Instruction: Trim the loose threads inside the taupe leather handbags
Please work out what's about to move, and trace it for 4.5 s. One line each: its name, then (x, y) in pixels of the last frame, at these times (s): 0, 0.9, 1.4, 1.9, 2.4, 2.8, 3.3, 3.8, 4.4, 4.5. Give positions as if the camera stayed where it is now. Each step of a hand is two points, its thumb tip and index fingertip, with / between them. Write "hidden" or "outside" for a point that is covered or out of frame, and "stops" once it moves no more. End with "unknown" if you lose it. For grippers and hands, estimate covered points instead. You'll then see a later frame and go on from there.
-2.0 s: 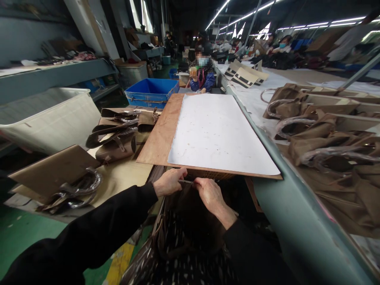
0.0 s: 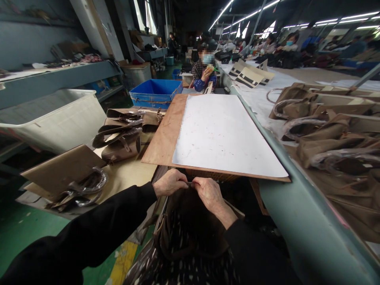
taupe leather handbag: (195, 219) (197, 222) (201, 223) (204, 226) (199, 225) (197, 209) (199, 184) (198, 165) (191, 234) (191, 230)
left hand: (187, 186)/(187, 189) (188, 185)/(187, 190) (188, 186)/(186, 191) (191, 188)/(189, 192) (178, 191)/(182, 183) (174, 194)/(181, 181) (185, 150)/(187, 151) (191, 133)/(194, 133) (187, 196)/(190, 196) (188, 193)/(191, 193)
right hand: (193, 184)/(192, 187) (211, 191)/(214, 199) (232, 207)/(241, 222) (219, 204)/(222, 208) (186, 188)/(182, 186) (206, 171)/(202, 173) (227, 155)/(223, 160) (231, 149)/(227, 150) (220, 211)/(220, 215) (219, 209)/(218, 213)

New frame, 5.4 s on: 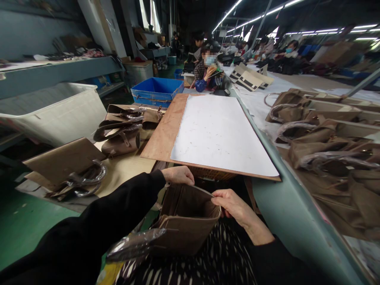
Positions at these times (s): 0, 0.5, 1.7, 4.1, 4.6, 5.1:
left hand: (192, 185)/(193, 187) (196, 186)/(195, 190) (199, 192)/(199, 195) unknown
right hand: (213, 201)/(209, 205) (212, 200)/(208, 204) (203, 195)/(204, 200) unknown

